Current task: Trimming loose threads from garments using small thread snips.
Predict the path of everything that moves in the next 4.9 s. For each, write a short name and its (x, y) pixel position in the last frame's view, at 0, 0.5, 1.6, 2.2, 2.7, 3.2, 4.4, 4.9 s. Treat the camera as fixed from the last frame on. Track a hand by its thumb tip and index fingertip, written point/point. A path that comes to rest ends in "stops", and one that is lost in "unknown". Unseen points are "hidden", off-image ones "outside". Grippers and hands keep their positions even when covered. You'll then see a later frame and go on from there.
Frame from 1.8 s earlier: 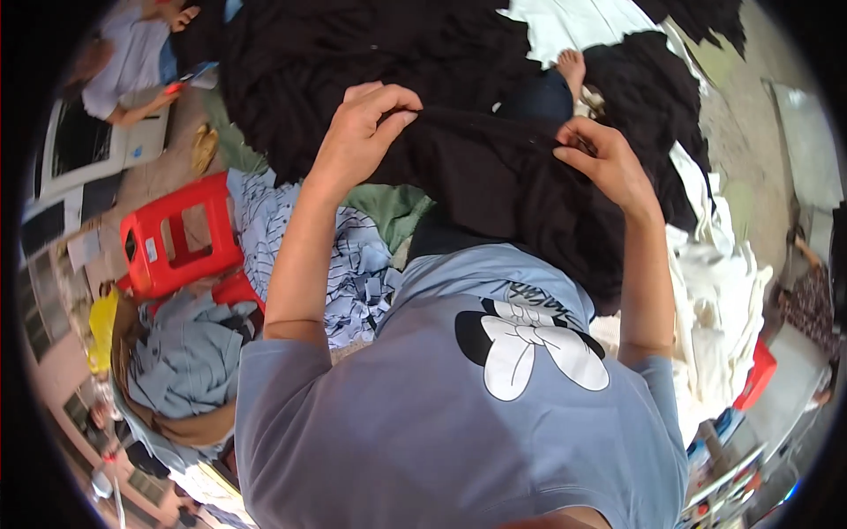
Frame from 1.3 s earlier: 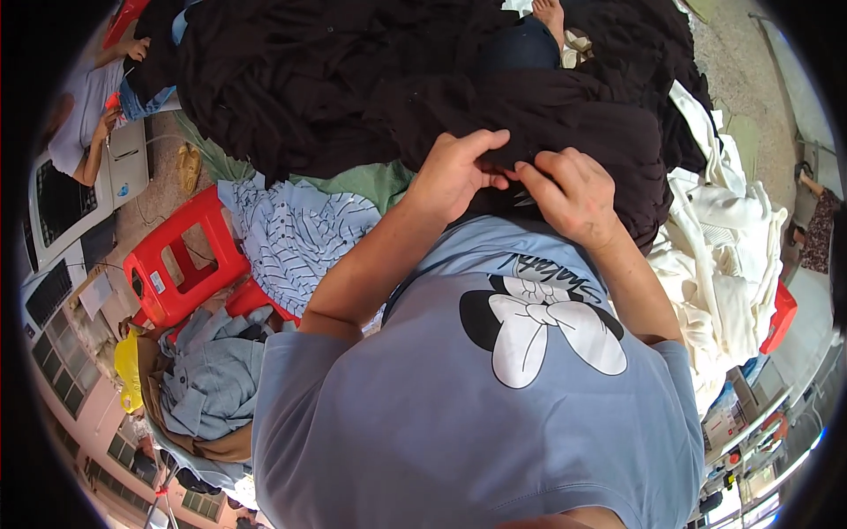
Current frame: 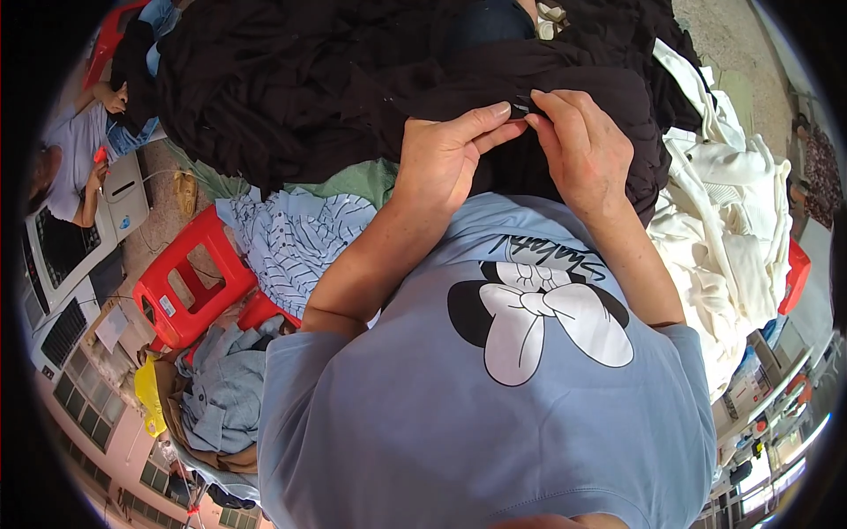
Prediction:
small black thread snips: (527, 104) (530, 108) (563, 106) (532, 105) (541, 108) (533, 109) (592, 112) (534, 115)
left hand: (492, 108)/(504, 101) (498, 110)/(509, 107) (497, 99)/(508, 116) (504, 100)/(518, 113) (504, 99)/(516, 109) (504, 103)/(515, 110) (477, 107)/(495, 119) (496, 117)/(504, 117)
right hand: (531, 117)/(540, 95) (535, 119)/(544, 104) (551, 114)/(561, 93) (534, 115)/(544, 99) (547, 119)/(551, 100) (538, 117)/(544, 103) (582, 112)/(587, 99) (534, 126)/(542, 108)

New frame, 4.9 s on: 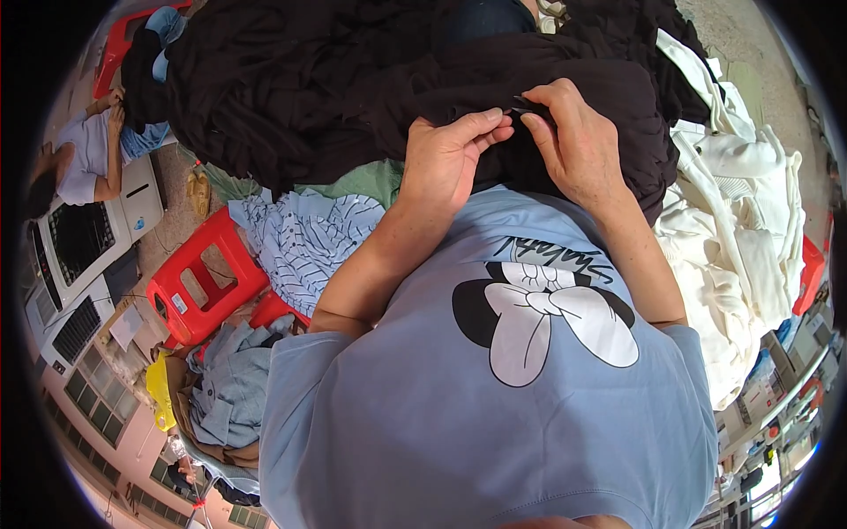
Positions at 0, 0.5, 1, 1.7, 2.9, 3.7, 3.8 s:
black buttoned garment: (523, 82) (524, 82) (525, 82) (498, 111) (484, 109) (559, 144) (555, 155)
small black thread snips: (527, 106) (521, 105) (517, 109) (560, 135) outside (536, 35) (549, 22)
left hand: (488, 109)/(496, 109) (491, 113)/(497, 107) (491, 115)/(499, 112) (340, 158)/(350, 137) (356, 154)/(362, 122) (467, 88)/(476, 60) (502, 113)/(500, 71)
right hand: (527, 117)/(534, 98) (520, 115)/(530, 100) (522, 115)/(528, 106) (540, 142)/(541, 135) (541, 12)/(516, 7) (524, 9)/(518, 16) (519, 15)/(515, 23)

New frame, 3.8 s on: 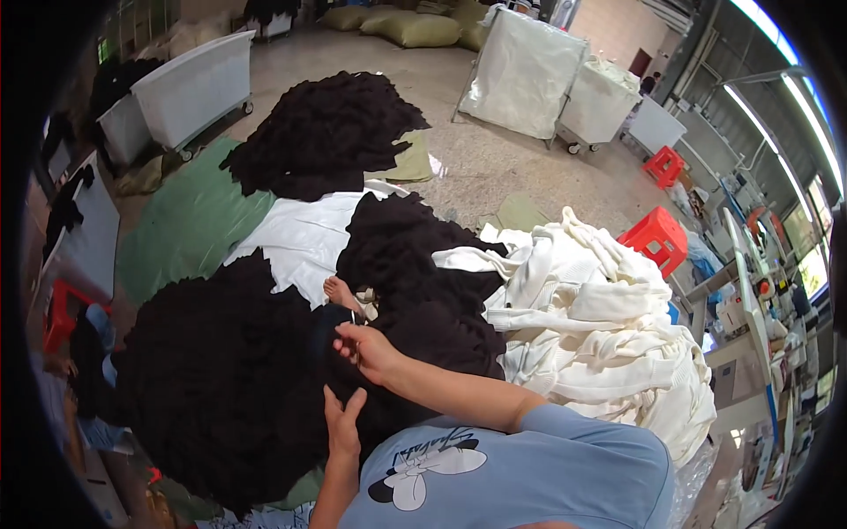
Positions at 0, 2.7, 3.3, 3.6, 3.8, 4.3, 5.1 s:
black buttoned garment: (404, 397) (374, 361) (376, 363) (370, 369) (367, 371) (413, 385) (382, 382)
small black thread snips: (352, 321) hidden hidden hidden hidden hidden (439, 370)
left hand: (357, 392)/(345, 368) (98, 222)/(90, 240) (272, 352)/(262, 341) (324, 399)/(317, 398) (397, 418)/(388, 410) (325, 383)/(313, 362) (300, 365)/(291, 361)
right hand: (336, 327)/(336, 334) (436, 324)/(432, 327) (430, 343)/(424, 339) (377, 391)/(365, 354) (399, 398)/(391, 378) (629, 293)/(629, 292) (441, 369)/(430, 357)

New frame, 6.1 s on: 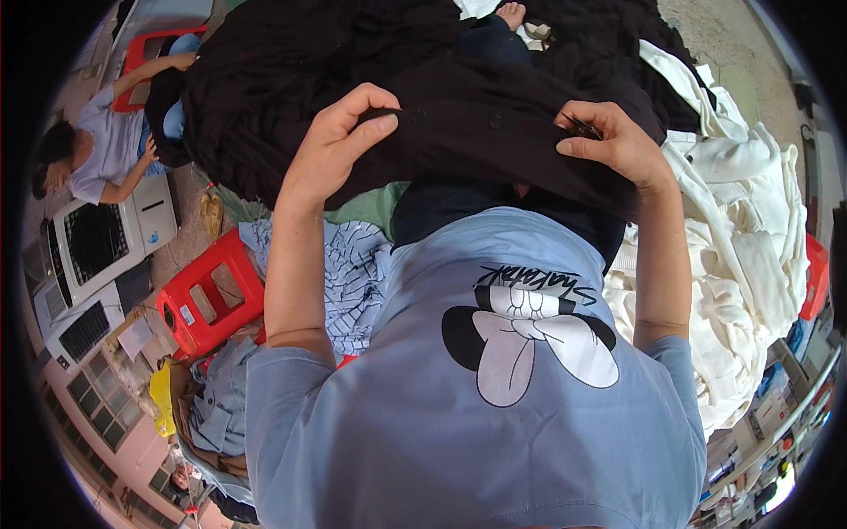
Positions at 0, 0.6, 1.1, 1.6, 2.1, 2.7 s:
black buttoned garment: (496, 130) (538, 126) (544, 119) stops
small black thread snips: (581, 128) (584, 140) (572, 157) (561, 147) (562, 145) (584, 154)
left hand: (394, 123)/(398, 117) (512, 122)/(511, 135) (532, 136)/(540, 148) stops

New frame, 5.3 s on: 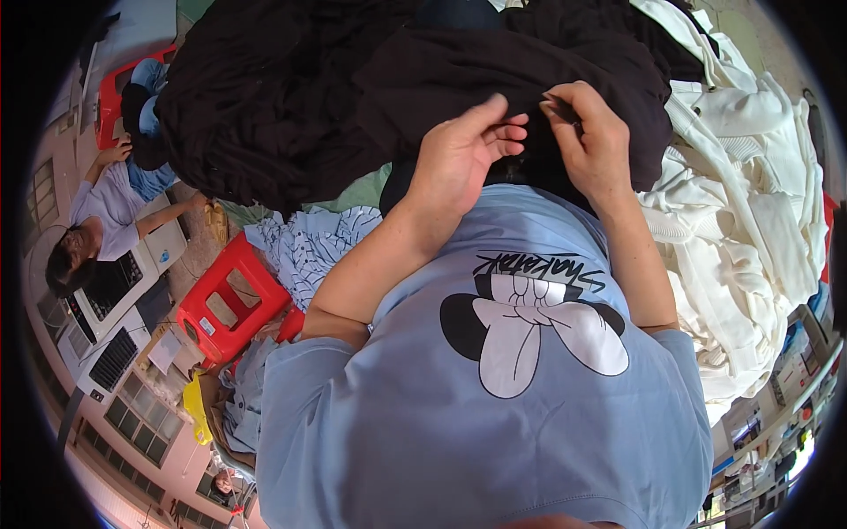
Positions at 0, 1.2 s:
small black thread snips: (561, 108) (530, 95)
right hand: (554, 115)/(553, 98) (531, 109)/(541, 90)

